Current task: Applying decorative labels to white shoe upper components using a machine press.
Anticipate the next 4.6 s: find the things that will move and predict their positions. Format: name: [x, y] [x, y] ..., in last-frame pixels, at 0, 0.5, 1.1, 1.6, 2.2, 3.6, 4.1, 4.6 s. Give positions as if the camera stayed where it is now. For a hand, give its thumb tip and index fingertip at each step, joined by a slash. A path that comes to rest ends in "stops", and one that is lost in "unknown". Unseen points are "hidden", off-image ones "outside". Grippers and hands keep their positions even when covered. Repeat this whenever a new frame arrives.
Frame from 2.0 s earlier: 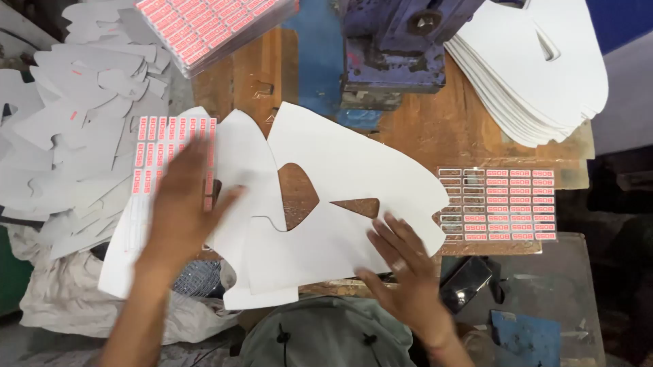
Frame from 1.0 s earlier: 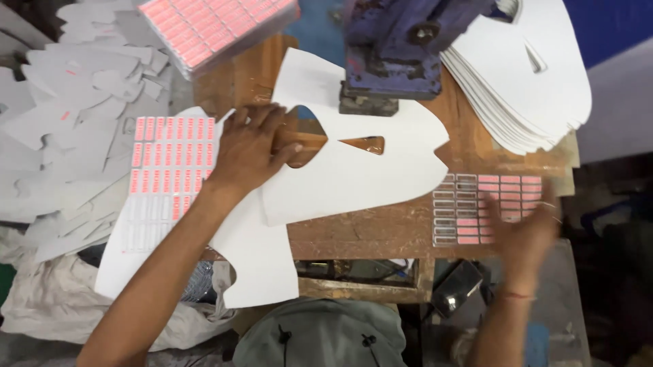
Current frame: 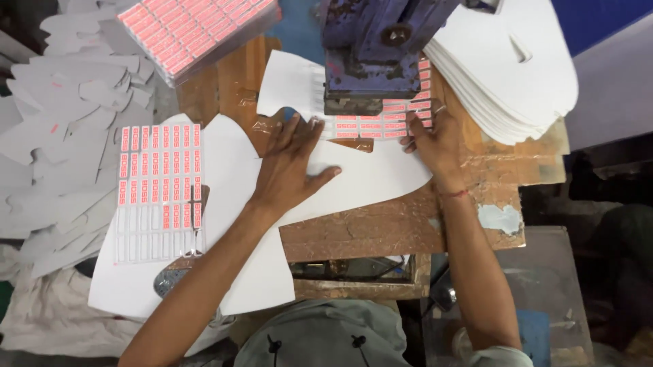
clear sheet of red BOSS labels: [160, 192] [160, 192] [160, 192] [160, 192] [114, 254] [429, 196] [472, 206] [472, 206]
clear sheet of red BOSS labels: [377, 106] [375, 104] [375, 104] [376, 105] [371, 112] [371, 112] [364, 119] [158, 189]
white shoe upper: [209, 216] [209, 216] [209, 216] [209, 216] [183, 280] [26, 138] hidden hidden
white shoe upper: [342, 146] [342, 146] [342, 146] [342, 146] [342, 146] [342, 146] [340, 150] [199, 220]
white shoe upper: hidden hidden hidden hidden hidden hidden [511, 57] [577, 49]
left hand: [337, 168]/[316, 120] [341, 167]/[320, 121] [340, 167]/[320, 121] [342, 167]/[323, 120] [106, 261]/[98, 224] [36, 217]/[38, 217] [319, 84]/[313, 65] [136, 229]/[109, 250]
right hand: [410, 112]/[412, 111] [413, 106]/[412, 105] [413, 107]/[413, 104] [414, 110]/[416, 102] [456, 218]/[433, 207] [473, 194]/[483, 182] [498, 128]/[552, 91] [575, 78]/[580, 73]

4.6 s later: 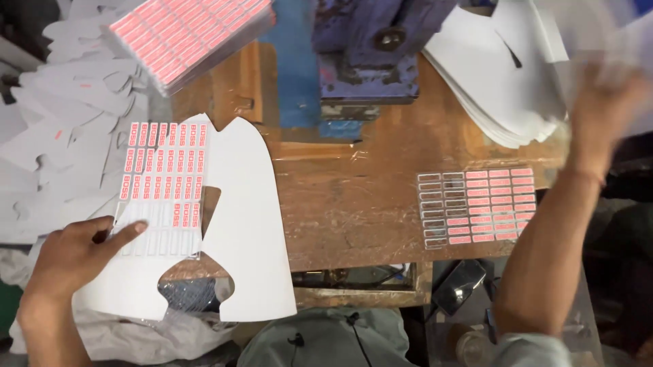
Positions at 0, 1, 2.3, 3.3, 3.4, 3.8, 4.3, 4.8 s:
clear sheet of red BOSS labels: [477, 208] [477, 208] [375, 108] [379, 101] [381, 102] [382, 101] [372, 107] [372, 107]
clear sheet of red BOSS labels: [163, 190] [154, 194] [154, 194] [154, 194] [154, 194] [154, 194] [154, 194] [232, 292]
white shoe upper: [204, 219] [207, 217] [207, 217] [207, 217] [207, 217] [207, 217] [207, 217] [250, 248]
white shoe upper: [597, 41] [328, 145] [347, 141] stops
left hand: [142, 229]/[116, 250] [294, 156]/[275, 112] [346, 169]/[333, 133] [345, 163]/[330, 121] [343, 163]/[329, 123] [345, 163]/[329, 122] [261, 166]/[227, 125] [184, 292]/[189, 270]
right hand: [594, 72]/[600, 66] [334, 177]/[347, 139] [424, 113]/[430, 101] [423, 104]/[429, 91] [424, 103]/[428, 93] [423, 103]/[427, 92] [441, 144]/[447, 120] [355, 342]/[400, 252]

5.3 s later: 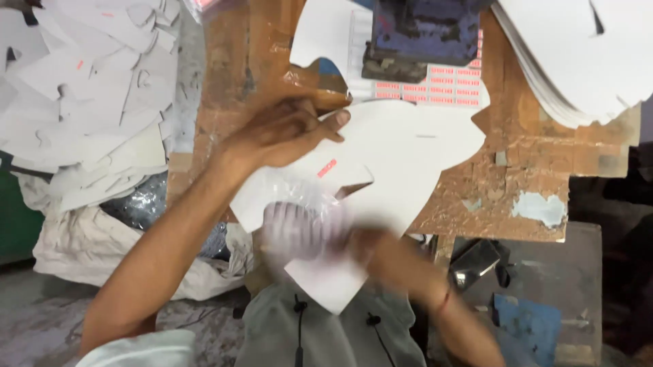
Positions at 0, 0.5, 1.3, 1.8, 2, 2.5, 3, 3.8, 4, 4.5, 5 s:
clear sheet of red BOSS labels: [418, 73] [418, 73] [331, 64] [165, 150] stops
clear sheet of red BOSS labels: [301, 219] [490, 161] [522, 191] [522, 191] [522, 191] [522, 191] [526, 197] [426, 54] stops
white shoe upper: [342, 194] [92, 139] hidden hidden hidden hidden hidden hidden hidden hidden hidden
white shoe upper: [386, 102] [386, 102] [347, 129] [219, 179] stops
white shoe upper: hidden [594, 29] [601, 24] [421, 174] [349, 190] [367, 107] [382, 108] stops
left hand: [341, 121]/[314, 146] [104, 198]/[80, 160] [298, 64]/[290, 31] [153, 196]/[106, 172] [230, 173]/[187, 115] [329, 117]/[307, 64] [320, 117]/[301, 67] [377, 137]/[370, 96] [374, 133]/[363, 85] stops
right hand: [359, 256]/[354, 250] [516, 183]/[527, 174] [523, 91]/[608, 35] [460, 231]/[451, 197] [371, 258]/[383, 215] [361, 150]/[378, 105] [552, 211]/[565, 212] [468, 66]/[473, 57] [465, 67]/[466, 63] [464, 67]/[468, 73] [463, 69]/[468, 73]

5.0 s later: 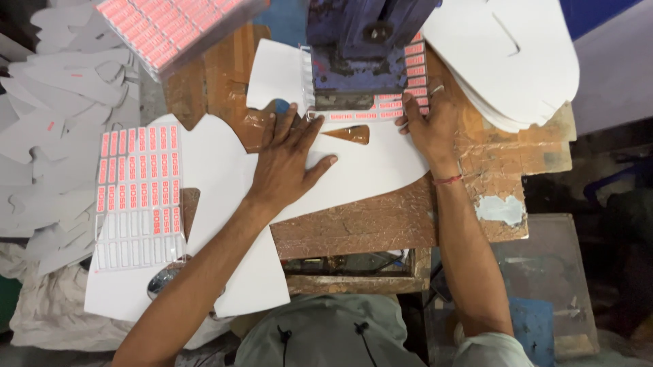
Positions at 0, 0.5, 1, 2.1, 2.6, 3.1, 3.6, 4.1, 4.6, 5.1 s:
clear sheet of red BOSS labels: [138, 197] [142, 194] [296, 200] [452, 184] [469, 194] [469, 194] [469, 194] [469, 194] [446, 179] [368, 84]
clear sheet of red BOSS labels: [367, 87] [368, 93] [368, 93] [368, 93] [275, 111] [132, 201] stops
white shoe upper: [194, 217] [194, 216] [308, 220] hidden hidden hidden hidden hidden hidden hidden
white shoe upper: [336, 136] [336, 136] [336, 136] [336, 136] [308, 166] [190, 226] stops
white shoe upper: hidden hidden hidden [504, 52] [514, 48] [345, 202] [320, 140] [330, 141] [337, 137] [337, 137]
left hand: [335, 159]/[318, 118] [149, 198]/[116, 184] [282, 195]/[284, 178] [276, 93]/[261, 59] [259, 129]/[244, 109] [128, 221]/[71, 187] [294, 154]/[268, 106] [285, 149]/[259, 107] [334, 166]/[324, 117] [339, 162]/[322, 125]
right hand: [406, 94]/[411, 96] [444, 168]/[445, 148] [337, 188]/[335, 163] [491, 192]/[500, 176] [463, 99]/[499, 72] [403, 251]/[395, 220] [319, 182]/[330, 138] [398, 186]/[427, 155] [481, 191]/[494, 176] [405, 92]/[409, 84]

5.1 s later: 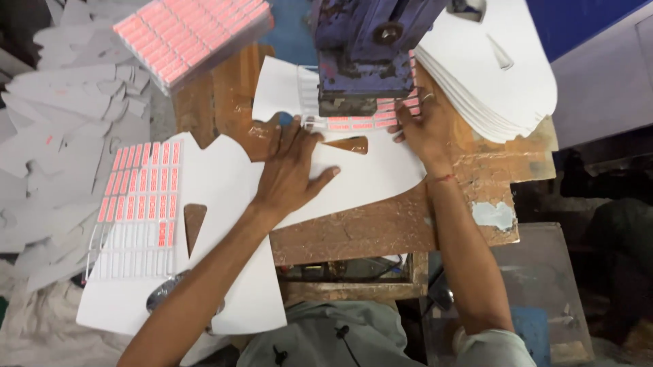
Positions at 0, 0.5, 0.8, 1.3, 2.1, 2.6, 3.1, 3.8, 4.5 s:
clear sheet of red BOSS labels: [362, 100] [365, 105] [364, 104] [364, 102] [359, 108] [359, 108] [359, 108] [238, 141] [141, 207]
clear sheet of red BOSS labels: [136, 209] [136, 209] [136, 209] [136, 209] [243, 227] [383, 218] [432, 185] [462, 206] [462, 206]
white shoe upper: [194, 232] [194, 232] [194, 232] [194, 232] [275, 234] [252, 231] [44, 149] hidden hidden
white shoe upper: [337, 146] [337, 146] [337, 146] [337, 146] [337, 146] [337, 146] [337, 146] [278, 186] [196, 229]
white shoe upper: hidden hidden hidden hidden hidden hidden [492, 63] [487, 62] [327, 211]
left hand: [336, 173]/[319, 139] [338, 172]/[323, 130] [338, 173]/[323, 131] [337, 175]/[323, 133] [208, 213]/[193, 206] [220, 220]/[186, 186] [127, 190]/[105, 166] [217, 168]/[203, 140] [180, 218]/[127, 175]
right hand: [398, 107]/[401, 99] [402, 105]/[403, 104] [402, 104]/[405, 103] [401, 105]/[404, 104] [286, 203]/[279, 156] [400, 231]/[397, 221] [469, 190]/[475, 185] [453, 107]/[486, 78] [366, 282]/[355, 242]

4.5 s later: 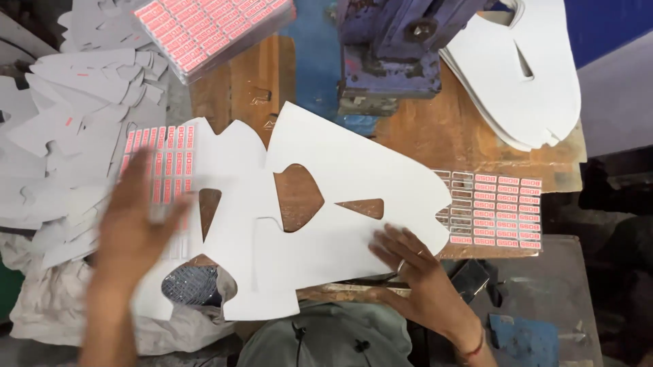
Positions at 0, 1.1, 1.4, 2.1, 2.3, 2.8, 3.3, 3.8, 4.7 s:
clear sheet of red BOSS labels: [155, 186] [155, 186] [155, 186] [155, 186] [155, 186] [155, 186] [155, 186] [155, 186] [434, 201]
clear sheet of red BOSS labels: [488, 210] [516, 224] [471, 197] [392, 86] stops
white shoe upper: [208, 219] [208, 219] [208, 219] [208, 219] [208, 219] [208, 219] [208, 219] [208, 219] [263, 213]
white shoe upper: [345, 207] [353, 145] [361, 141] stops
left hand: [198, 202]/[150, 156] [309, 147]/[293, 109] [353, 171]/[345, 127] [358, 164]/[342, 119] [360, 164]/[343, 120] [359, 164]/[344, 120] [360, 165]/[343, 120] [174, 156]/[133, 145] [225, 200]/[182, 151]
right hand: [380, 282]/[372, 240] [545, 233]/[558, 236] [524, 205]/[548, 180] [435, 99]/[435, 94] [437, 98]/[436, 95] [438, 95]/[437, 95] [436, 97]/[436, 95] [471, 168]/[470, 151] [462, 221]/[461, 210]

